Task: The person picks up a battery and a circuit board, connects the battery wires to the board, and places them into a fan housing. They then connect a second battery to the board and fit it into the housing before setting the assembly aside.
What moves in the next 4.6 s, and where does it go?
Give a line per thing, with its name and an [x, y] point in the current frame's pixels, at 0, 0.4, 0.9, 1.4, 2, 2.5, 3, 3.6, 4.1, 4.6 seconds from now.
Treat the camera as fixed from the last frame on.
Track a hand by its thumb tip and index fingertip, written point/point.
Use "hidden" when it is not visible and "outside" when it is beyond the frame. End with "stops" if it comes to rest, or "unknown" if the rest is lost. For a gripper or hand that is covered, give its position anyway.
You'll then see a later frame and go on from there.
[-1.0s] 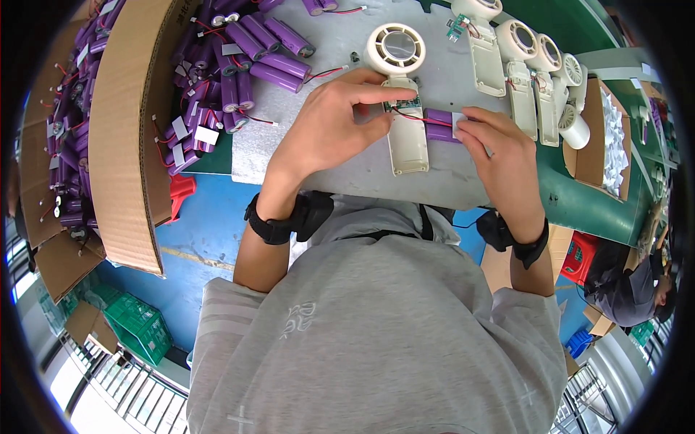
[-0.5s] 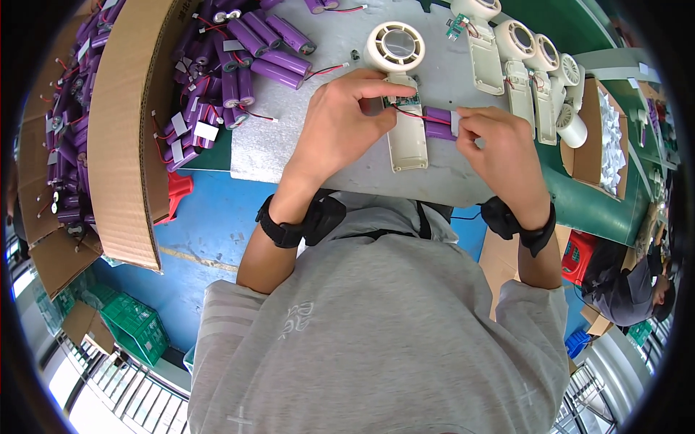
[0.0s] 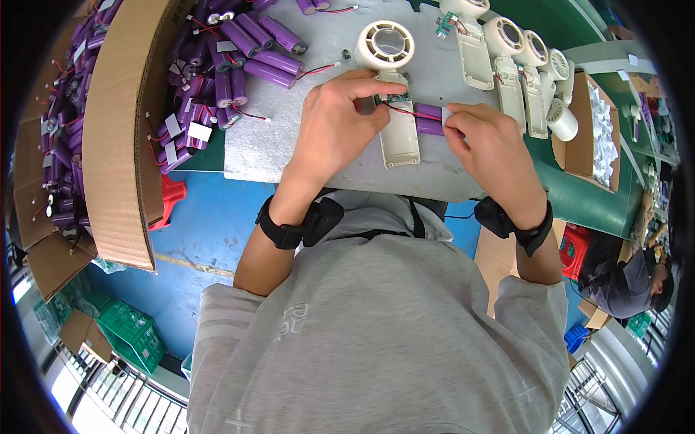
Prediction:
purple two-cell battery pack with wires: [435, 120] [437, 122] [433, 116] [441, 151] [414, 150] [422, 152] [431, 152] [418, 150] [403, 145] [402, 141]
small white adhesive backing paper: [445, 117] [461, 118] hidden hidden hidden hidden hidden hidden hidden hidden
left hand: [381, 113]/[399, 91] [377, 112]/[395, 88] [386, 112]/[399, 90] [401, 119]/[409, 96] [404, 121]/[410, 97] [393, 114]/[405, 91] [392, 114]/[404, 90] [394, 110]/[400, 89] [379, 114]/[399, 89] [381, 119]/[402, 90]
right hand: [452, 132]/[453, 122] [485, 131]/[489, 118] [441, 141]/[437, 105] [449, 172]/[426, 104] [437, 169]/[433, 128] [424, 170]/[406, 135] [446, 188]/[411, 108] [419, 184]/[413, 115] [408, 170]/[400, 122] [408, 168]/[402, 126]

